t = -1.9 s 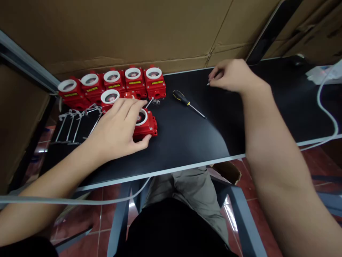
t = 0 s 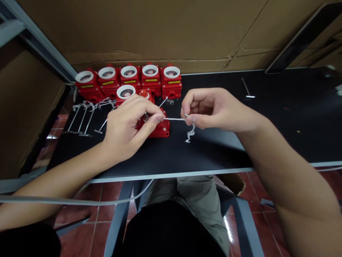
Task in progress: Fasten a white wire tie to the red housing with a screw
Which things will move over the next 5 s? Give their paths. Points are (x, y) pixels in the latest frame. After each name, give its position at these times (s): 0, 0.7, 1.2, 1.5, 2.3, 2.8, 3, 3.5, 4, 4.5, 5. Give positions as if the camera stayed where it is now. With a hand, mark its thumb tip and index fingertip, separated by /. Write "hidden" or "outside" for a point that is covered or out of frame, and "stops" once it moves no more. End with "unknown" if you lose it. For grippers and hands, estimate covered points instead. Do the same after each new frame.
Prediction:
white wire tie: (186, 123) (183, 124) (181, 126) (181, 126) (179, 128) (170, 142) (172, 141) (172, 144) (170, 142) (172, 137) (172, 129)
small metal screw: (186, 116) (183, 115) (189, 106) hidden hidden (180, 140) (184, 135) (178, 137) (177, 139) (178, 140) (177, 131)
left hand: (160, 114)/(160, 121) (159, 116)/(165, 122) (169, 154)/(171, 159) (169, 149)/(178, 146) (170, 147)/(174, 151) (184, 136)/(168, 128) (188, 137)/(168, 126) (185, 140)/(165, 131) (175, 141)/(168, 130) (174, 139)/(170, 131) (177, 128)/(162, 127)
right hand: (178, 131)/(188, 118) (174, 131)/(185, 117) (189, 113)/(192, 111) (198, 140)/(192, 142) (195, 137)/(192, 136) (177, 150)/(181, 145) (181, 146)/(186, 140) (172, 150)/(186, 148) (151, 167)/(149, 130) (168, 154)/(187, 151) (175, 142)/(188, 140)

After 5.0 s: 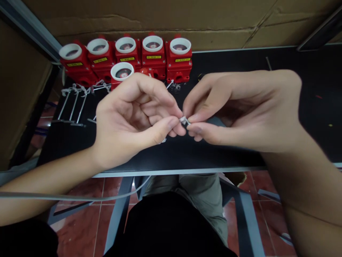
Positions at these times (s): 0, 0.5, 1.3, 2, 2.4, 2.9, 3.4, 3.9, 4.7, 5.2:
white wire tie: (182, 121) (181, 122) (182, 124) (183, 123) (184, 123) (185, 124) (184, 120) (183, 119) (206, 115) (188, 135)
small metal screw: (188, 123) (190, 127) (188, 125) (188, 130) (190, 127) (191, 126) (187, 121) (185, 118) (221, 92) (191, 131)
left hand: (187, 119)/(167, 117) (181, 126)/(172, 120) (179, 128)/(176, 122) (182, 124)/(175, 120) (186, 137)/(180, 123) (192, 129)/(186, 123) (167, 124)/(169, 132) (216, 141)/(199, 90) (179, 118)/(180, 108) (184, 130)/(188, 126)
right hand: (183, 138)/(202, 136) (180, 146)/(204, 142) (181, 133)/(199, 135) (177, 140)/(191, 141) (169, 149)/(177, 117) (159, 157)/(162, 98) (163, 160)/(168, 99) (173, 122)/(192, 132) (202, 127)/(230, 92) (188, 142)/(200, 139)

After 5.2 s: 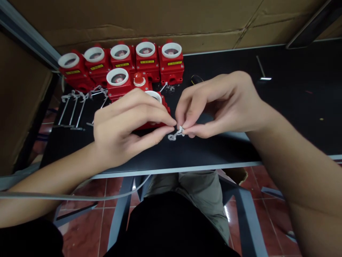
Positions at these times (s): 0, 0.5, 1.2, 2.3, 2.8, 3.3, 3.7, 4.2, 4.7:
white wire tie: (176, 133) (174, 141) (172, 137) (164, 133) (168, 133) (168, 135) (166, 133) stops
small metal screw: (182, 131) (180, 136) (176, 132) (166, 118) (166, 121) (167, 123) (166, 122) (167, 121) (164, 122)
left hand: (176, 130)/(179, 126) (178, 141)/(179, 137) (174, 136)/(176, 138) (164, 108)/(159, 117) (167, 119)/(162, 122) (168, 122)/(164, 124) (166, 122)/(164, 124) (169, 121)/(164, 127) (170, 121)/(168, 125)
right hand: (180, 141)/(191, 137) (177, 145)/(185, 144) (179, 141)/(183, 129) (215, 60)/(240, 55) (220, 131)/(268, 103) (207, 135)/(258, 104) unknown

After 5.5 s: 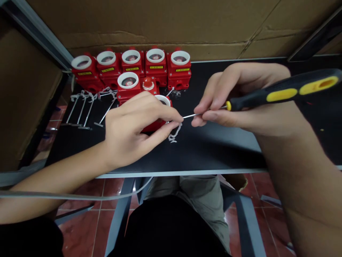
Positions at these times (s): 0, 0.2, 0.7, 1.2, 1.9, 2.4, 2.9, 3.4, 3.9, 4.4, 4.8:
red housing with white ring: (155, 118) (155, 118) (155, 118) (156, 116) (159, 109) (159, 102) (162, 105) (163, 105) (163, 103) (159, 104) (155, 106)
white wire tie: (176, 133) (173, 129) (170, 130) (166, 125) (191, 123) (186, 120) (184, 124) (183, 124) (182, 124) (179, 123) (175, 121)
small metal screw: (181, 120) (172, 113) (166, 115) (172, 109) (199, 107) (195, 111) (190, 112) (188, 113) (187, 111) (185, 109) (175, 110)
black and yellow screwdriver: (235, 105) (220, 93) (204, 104) (212, 97) (245, 91) (241, 94) (235, 96) (231, 97) (230, 97) (228, 97) (210, 99)
left hand: (176, 120)/(182, 128) (170, 113)/(176, 114) (173, 115)/(179, 114) (173, 143)/(174, 84) (162, 128)/(167, 88) (160, 119)/(167, 80) (161, 120)/(171, 83) (161, 122)/(173, 83) (162, 121)/(169, 81) (161, 117)/(168, 82) (156, 115)/(164, 86)
right hand: (193, 132)/(213, 112) (223, 99)/(214, 70) (197, 109)/(206, 106) (211, 92)/(211, 98) (254, 88)/(233, 90) (250, 94)/(232, 93) (240, 97)/(228, 95) (225, 100)/(224, 96) (226, 101)/(226, 96) (222, 105)/(222, 98) (203, 110)/(210, 100)

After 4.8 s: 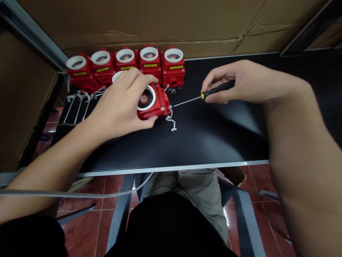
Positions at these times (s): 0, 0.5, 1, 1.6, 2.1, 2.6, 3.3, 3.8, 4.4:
small metal screw: (170, 107) (169, 115) stops
black and yellow screwdriver: (203, 96) (196, 100) (195, 103) stops
left hand: (151, 113)/(158, 84) (152, 117)/(158, 94) (152, 119)/(156, 96) (154, 122)/(156, 96) (153, 122)/(156, 96) (154, 121)/(157, 96) (154, 122)/(156, 97) (154, 122)/(157, 96) (155, 122)/(159, 95)
right hand: (197, 106)/(204, 97) (190, 108)/(195, 103) (180, 101)/(193, 104) (193, 112)/(195, 105) (190, 112)/(195, 108) (189, 108)/(199, 112) (189, 110)/(197, 110) (192, 115)/(197, 108) (191, 114)/(193, 106)

